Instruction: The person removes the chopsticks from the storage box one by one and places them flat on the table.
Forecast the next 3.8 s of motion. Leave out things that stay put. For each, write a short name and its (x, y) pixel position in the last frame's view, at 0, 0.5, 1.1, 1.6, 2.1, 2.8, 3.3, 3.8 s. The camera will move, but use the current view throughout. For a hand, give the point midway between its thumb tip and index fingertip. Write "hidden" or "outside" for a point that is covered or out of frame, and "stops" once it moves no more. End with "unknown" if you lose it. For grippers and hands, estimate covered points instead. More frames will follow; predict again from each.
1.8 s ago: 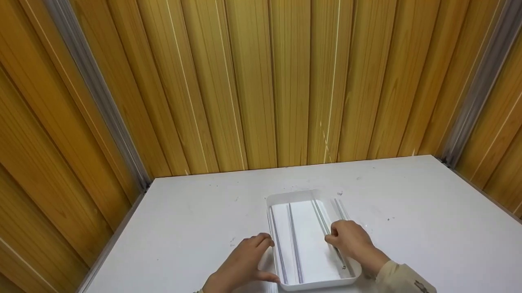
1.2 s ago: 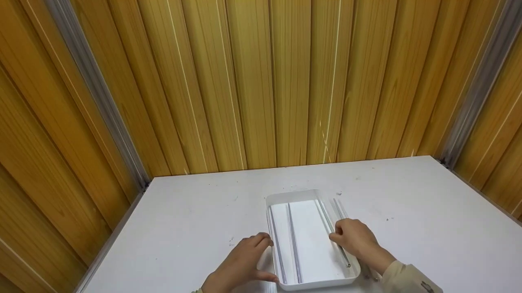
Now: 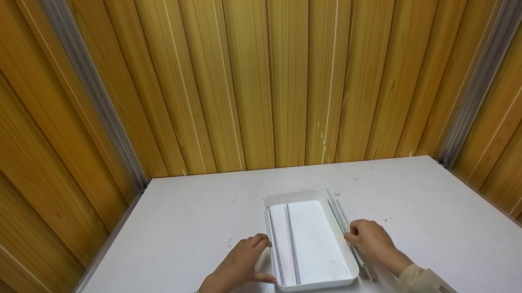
pale green chopstick: (345, 228) (351, 231) (356, 234) stops
right hand: (356, 242) (363, 245) (367, 247) (369, 250) (369, 251) (369, 251) (369, 249) (363, 242)

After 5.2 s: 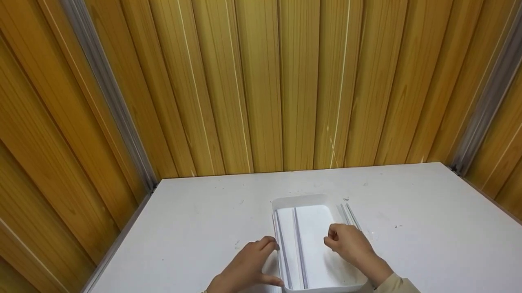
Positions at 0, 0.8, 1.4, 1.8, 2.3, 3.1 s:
right hand: (333, 245) (313, 259) (309, 271) (310, 271) (311, 270) (314, 268)

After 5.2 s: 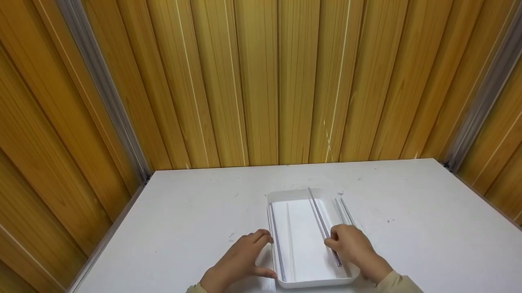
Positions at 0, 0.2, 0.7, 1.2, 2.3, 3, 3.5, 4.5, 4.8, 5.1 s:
lavender chopstick: (324, 227) (328, 227) (338, 224) (345, 223) (366, 232) (365, 235) (366, 236) (363, 229) stops
right hand: (336, 247) (340, 246) (351, 244) (360, 244) (379, 252) (381, 257) (380, 257) (377, 245) (372, 240) (366, 235)

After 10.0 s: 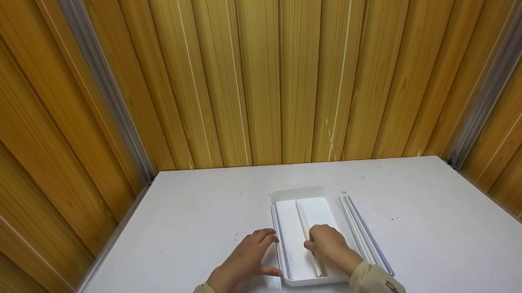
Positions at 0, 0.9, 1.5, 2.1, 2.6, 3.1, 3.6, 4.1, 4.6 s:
cream white chopstick: (308, 236) (318, 235) (324, 234) (329, 233) (336, 233) (342, 232) (347, 230) (355, 231) (362, 233)
right hand: (315, 249) (325, 246) (331, 244) (336, 243) (342, 242) (347, 241) (354, 240) (363, 241) (372, 243)

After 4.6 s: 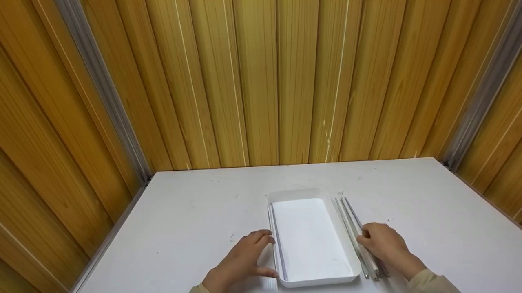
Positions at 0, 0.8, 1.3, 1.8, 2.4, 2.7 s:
cream white chopstick: (358, 234) (368, 235) (372, 236) (374, 238) stops
right hand: (368, 244) (378, 248) (381, 248) (385, 250) stops

